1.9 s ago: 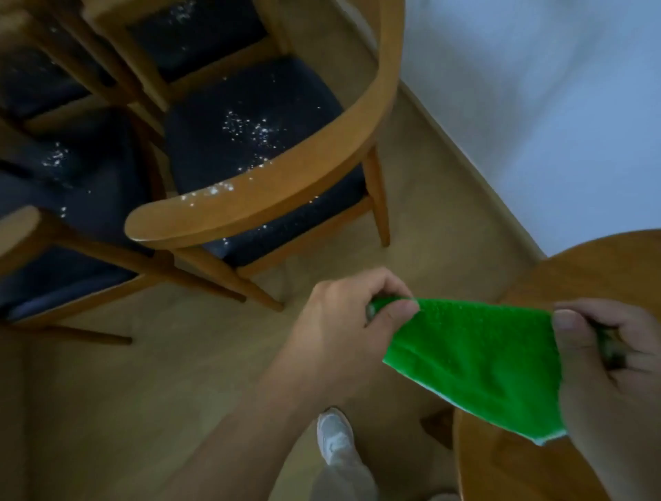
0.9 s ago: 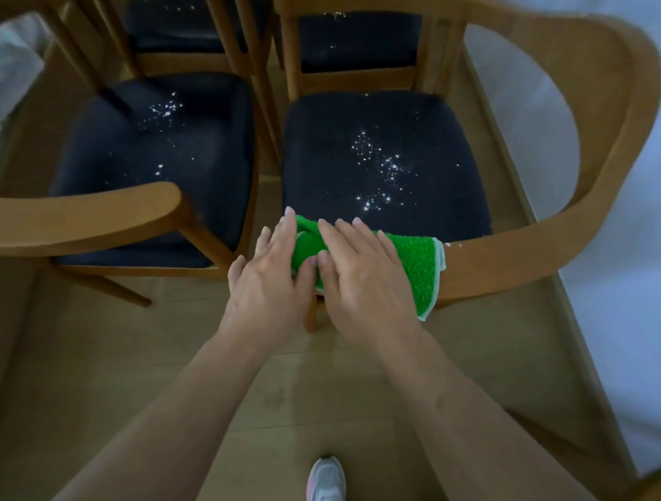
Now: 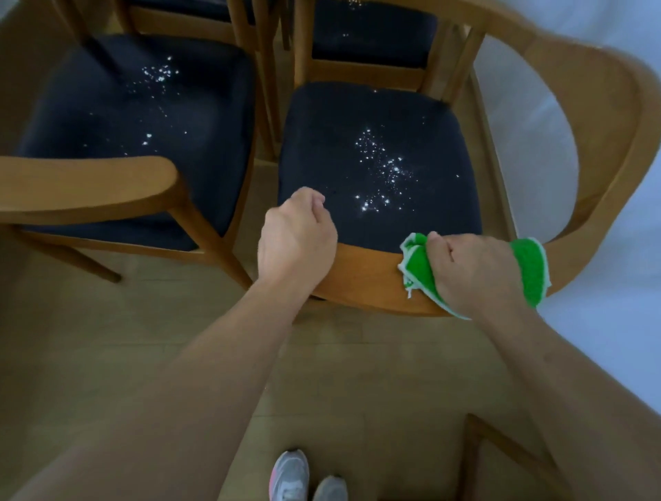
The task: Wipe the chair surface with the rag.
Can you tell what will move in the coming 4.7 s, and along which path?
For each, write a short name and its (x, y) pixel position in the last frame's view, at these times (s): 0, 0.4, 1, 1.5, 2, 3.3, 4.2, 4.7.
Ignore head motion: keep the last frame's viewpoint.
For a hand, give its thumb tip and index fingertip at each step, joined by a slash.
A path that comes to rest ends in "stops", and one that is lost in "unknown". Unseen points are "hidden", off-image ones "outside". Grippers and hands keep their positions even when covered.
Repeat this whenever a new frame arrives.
green rag with white trim: (475, 274) (406, 279) (425, 278) (535, 257) (460, 272) (498, 269) (499, 273) (547, 254)
left hand: (311, 196)/(322, 193) (313, 185)/(326, 217) (325, 204)/(325, 236) (324, 207)/(325, 237) (323, 208)/(326, 238) (323, 215)/(326, 243) (327, 218)/(323, 247) (324, 219)/(322, 247)
right hand: (437, 229)/(444, 269) (344, 229)/(347, 256) (375, 234)/(376, 256) (485, 226)/(498, 263) (411, 227)/(429, 263) (450, 238)/(443, 266) (448, 241)/(444, 263) (505, 235)/(504, 260)

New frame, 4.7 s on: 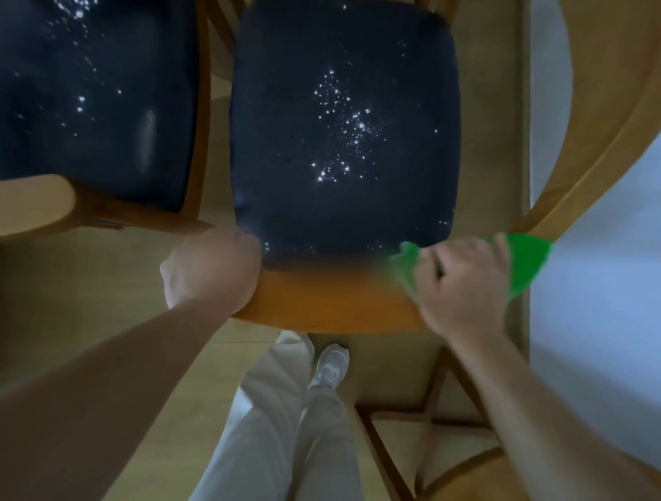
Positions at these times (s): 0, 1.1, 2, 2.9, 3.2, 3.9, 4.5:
green rag with white trim: (473, 269) (505, 238) (381, 281) (309, 264) (320, 201) (361, 109) (364, 117)
left hand: (236, 232)/(239, 259) (238, 232)/(240, 256) (240, 234)/(242, 258) (244, 240)/(243, 257) (243, 235)/(244, 256) (256, 219)/(262, 229) (306, 107)/(245, 87)
right hand: (431, 246)/(434, 266) (501, 230)/(533, 203) (318, 241)/(344, 275) (275, 235)/(281, 270) (317, 166)/(295, 194) (332, 105)/(345, 83) (329, 121)/(333, 94)

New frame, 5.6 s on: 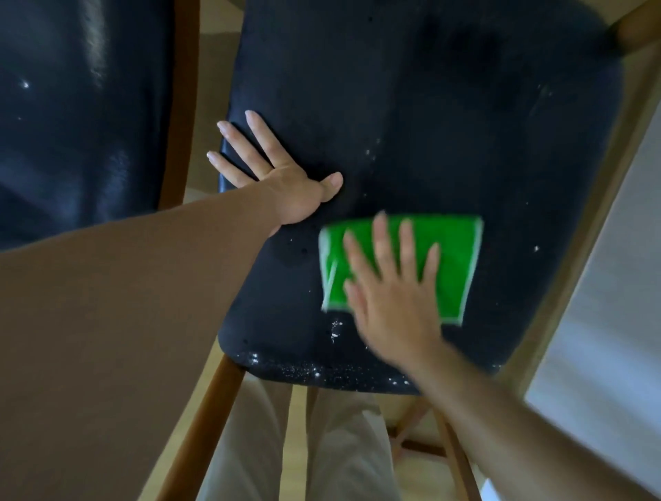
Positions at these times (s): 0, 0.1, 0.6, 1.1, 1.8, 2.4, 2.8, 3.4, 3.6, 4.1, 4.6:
green rag with white trim: (400, 269) (373, 323) (479, 62) (398, 236) (337, 156) (301, 194) (273, 194) (273, 297) (279, 298) (344, 341) (331, 334)
left hand: (344, 171)/(250, 115) (343, 172)/(247, 114) (343, 172)/(246, 117) (344, 170)/(254, 110) (221, 206)/(231, 219) (218, 241)/(225, 258) (191, 247)/(220, 265) (194, 260)/(220, 275) (196, 261)/(219, 273) (216, 241)/(229, 243) (290, 235)/(211, 208)
right hand: (348, 279)/(351, 230) (335, 343)/(327, 299) (420, 51)/(436, 7) (345, 234)/(356, 185) (278, 159)/(289, 106) (250, 208)/(243, 159) (221, 218)/(209, 175) (219, 325)/(215, 285) (236, 339)/(216, 308) (311, 380)/(281, 353) (300, 383)/(269, 356)

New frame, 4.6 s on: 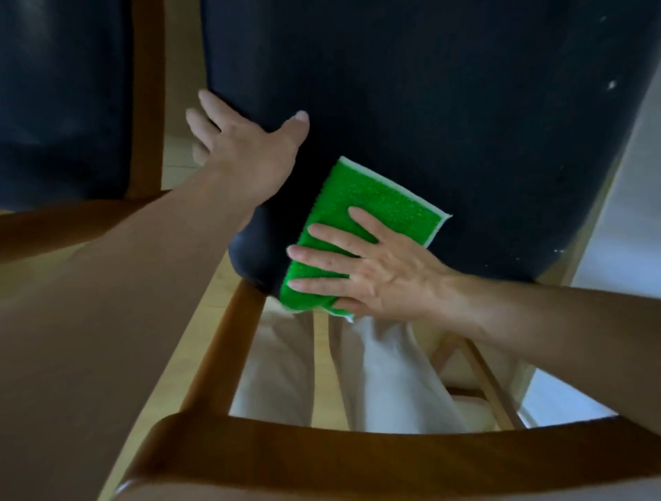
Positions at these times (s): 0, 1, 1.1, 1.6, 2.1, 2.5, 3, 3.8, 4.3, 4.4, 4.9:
green rag with white trim: (362, 238) (483, 246) (517, 228) (530, 217) (520, 233) (538, 224) (554, 221) (623, 109) (518, 17) outside outside
left hand: (302, 106)/(198, 91) (358, 133)/(203, 95) (355, 140)/(219, 104) (356, 141)/(219, 116) (376, 126)/(297, 162) (356, 147)/(317, 170) (368, 129)/(297, 169) (356, 145)/(231, 130) (359, 149)/(207, 131) (351, 157)/(245, 170) (354, 152)/(198, 110)
right hand: (332, 299)/(293, 270) (463, 299)/(416, 267) (490, 289)/(451, 245) (451, 234)/(451, 275) (525, 180)/(571, 178) (547, 179)/(595, 178) (620, 193)/(600, 202) (639, 52)/outside (462, 51)/outside outside outside

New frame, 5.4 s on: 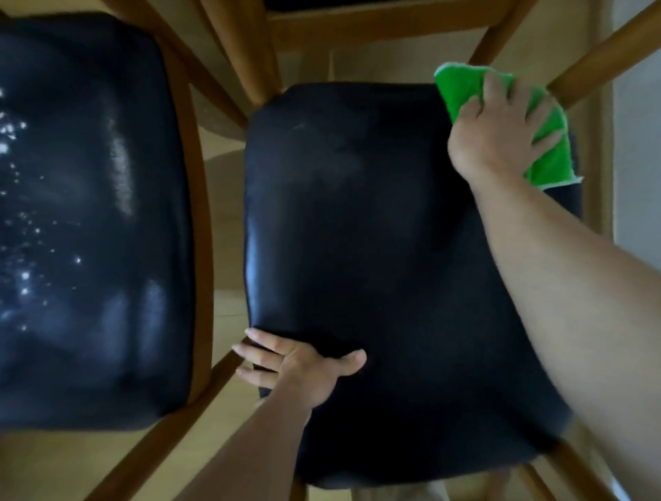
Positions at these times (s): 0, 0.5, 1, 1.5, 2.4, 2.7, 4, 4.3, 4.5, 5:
green rag with white trim: (508, 124) (385, 108) (302, 190) (353, 140) (459, 257) (322, 384) (464, 443) (370, 431) (300, 423) outside
left hand: (366, 344)/(243, 331) (370, 343)/(239, 337) (372, 342)/(241, 339) (372, 345)/(241, 334) (280, 353)/(256, 306) (264, 348)/(256, 327) (263, 362)/(280, 397) (251, 365)/(264, 387) (292, 393)/(285, 389) outside/(565, 493)
right hand: (474, 100)/(485, 74) (341, 106)/(345, 76) (258, 216)/(243, 173) (310, 155)/(312, 109) (417, 260)/(445, 218) (271, 406)/(284, 361) (466, 430)/(499, 457) unknown

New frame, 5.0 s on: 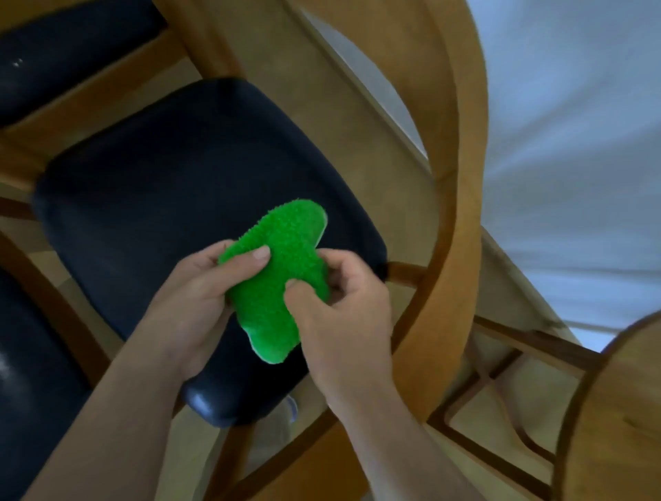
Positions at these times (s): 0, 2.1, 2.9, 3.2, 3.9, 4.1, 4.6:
green rag with white trim: (277, 279) hidden hidden hidden outside outside outside

